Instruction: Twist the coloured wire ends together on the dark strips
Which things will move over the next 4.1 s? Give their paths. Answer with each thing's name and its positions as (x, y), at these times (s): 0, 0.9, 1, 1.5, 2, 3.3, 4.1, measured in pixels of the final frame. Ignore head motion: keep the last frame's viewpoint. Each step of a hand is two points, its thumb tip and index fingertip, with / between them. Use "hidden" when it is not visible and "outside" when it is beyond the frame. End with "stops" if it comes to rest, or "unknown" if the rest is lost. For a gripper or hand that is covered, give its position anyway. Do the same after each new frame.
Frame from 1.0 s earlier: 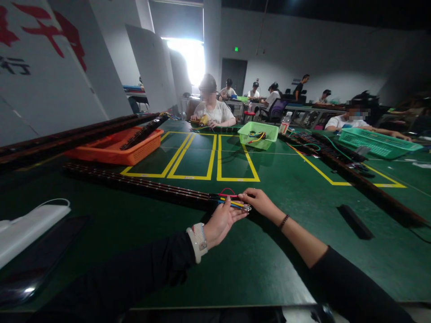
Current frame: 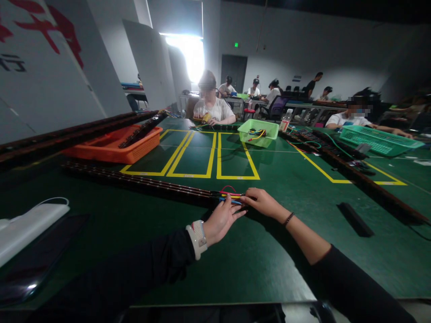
left hand: (231, 194)/(239, 196) (231, 194)/(239, 198) (232, 194)/(239, 198) (240, 202)/(243, 203) (246, 208)/(245, 212) (236, 196)/(239, 199) (236, 195)/(245, 202)
right hand: (242, 198)/(248, 205) (242, 204)/(252, 205) (240, 208)/(248, 207) (240, 201)/(250, 205) (240, 202)/(242, 188) (238, 205)/(242, 199) (241, 187)/(246, 193)

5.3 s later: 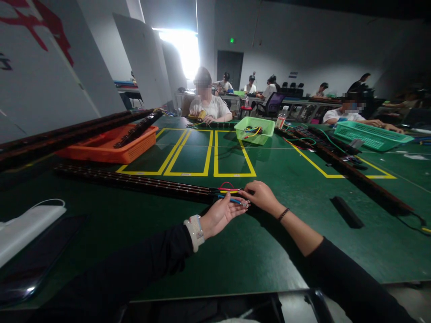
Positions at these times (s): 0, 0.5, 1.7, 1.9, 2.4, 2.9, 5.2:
long dark strip with red, yellow and blue wires: (146, 182) (147, 181) (149, 180) (164, 176) (179, 187) (180, 186) (277, 130)
left hand: (230, 190)/(242, 200) (229, 191)/(240, 198) (255, 219)/(257, 224) (247, 210)/(246, 195) (240, 202)/(244, 192) (243, 210)/(247, 206) (246, 216)/(254, 209)
right hand: (239, 192)/(248, 196) (237, 206)/(245, 203) (240, 188)/(243, 186) (258, 180)/(262, 177) (273, 192)/(271, 180) (182, 204)/(189, 185) (270, 127)/(278, 131)

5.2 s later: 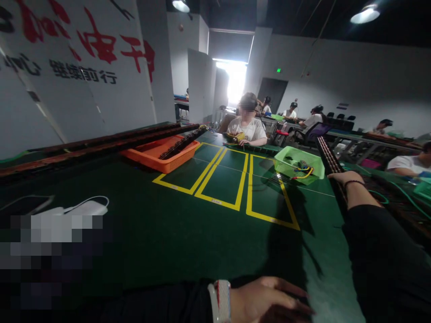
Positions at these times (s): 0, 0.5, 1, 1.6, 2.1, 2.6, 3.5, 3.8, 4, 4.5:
long dark strip with red, yellow and blue wires: (337, 175) (331, 174) (325, 173) (329, 179) stops
short dark strip with yellow, green and blue wires: (182, 144) (182, 144) (182, 144) (182, 144) (189, 140) (188, 138) (193, 159) (202, 205) (205, 212) (199, 211)

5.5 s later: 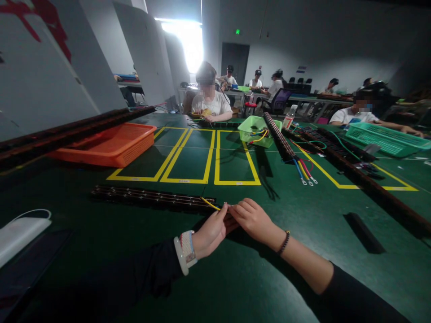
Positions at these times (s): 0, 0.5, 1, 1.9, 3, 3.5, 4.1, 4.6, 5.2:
left hand: (230, 206)/(232, 211) (229, 207)/(234, 209) (231, 206)/(236, 212) (231, 204)/(239, 208) (232, 209)/(238, 215) (238, 211)/(246, 226) (244, 219)/(247, 237) (237, 209)/(247, 229) (229, 205)/(230, 211)
right hand: (234, 217)/(228, 212) (237, 221)/(235, 221) (240, 198)/(238, 200) (239, 227)/(241, 221) (246, 246)/(239, 219) (247, 215)/(241, 213) (232, 207)/(228, 195) (225, 212)/(231, 215) (231, 219)/(227, 213)

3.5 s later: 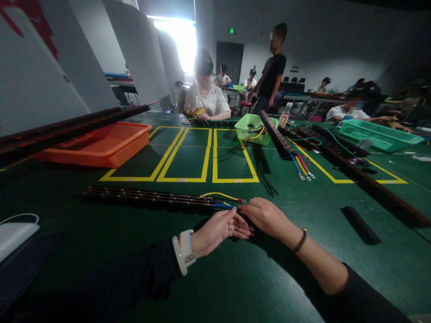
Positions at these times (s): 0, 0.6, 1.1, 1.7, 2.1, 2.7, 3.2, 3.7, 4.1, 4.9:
left hand: (238, 208)/(246, 223) (244, 215)/(248, 233) (237, 206)/(248, 225) (228, 202)/(229, 208) (230, 204)/(238, 207) (232, 203)/(239, 207) (230, 202)/(240, 210) (231, 202)/(240, 206) (232, 204)/(241, 214) (230, 203)/(239, 214)
right hand: (246, 212)/(240, 210) (232, 204)/(227, 192) (224, 210)/(230, 212) (230, 216)/(226, 211) (241, 222)/(242, 213) (246, 200)/(240, 197) (245, 204)/(239, 201) (244, 222)/(247, 220) (251, 205)/(246, 202) (247, 230)/(237, 225)

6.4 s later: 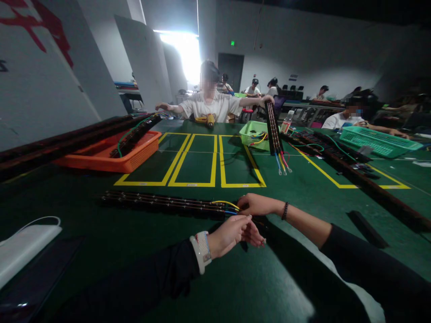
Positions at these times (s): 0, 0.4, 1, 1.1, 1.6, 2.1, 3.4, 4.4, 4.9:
left hand: (254, 216)/(259, 233) (238, 203)/(252, 213) (237, 203)/(243, 210) (237, 204)/(244, 210) (237, 203)/(248, 208) (241, 206)/(249, 212) (243, 205)/(250, 210) (245, 209)/(250, 220) (243, 208)/(248, 217)
right hand: (240, 215)/(242, 217) (242, 210)/(244, 212) (243, 212)/(244, 210) (245, 215)/(248, 212) (250, 212)/(250, 212) (248, 207)/(249, 210) (253, 222)/(248, 215) (253, 215)/(252, 215) (255, 231)/(249, 229)

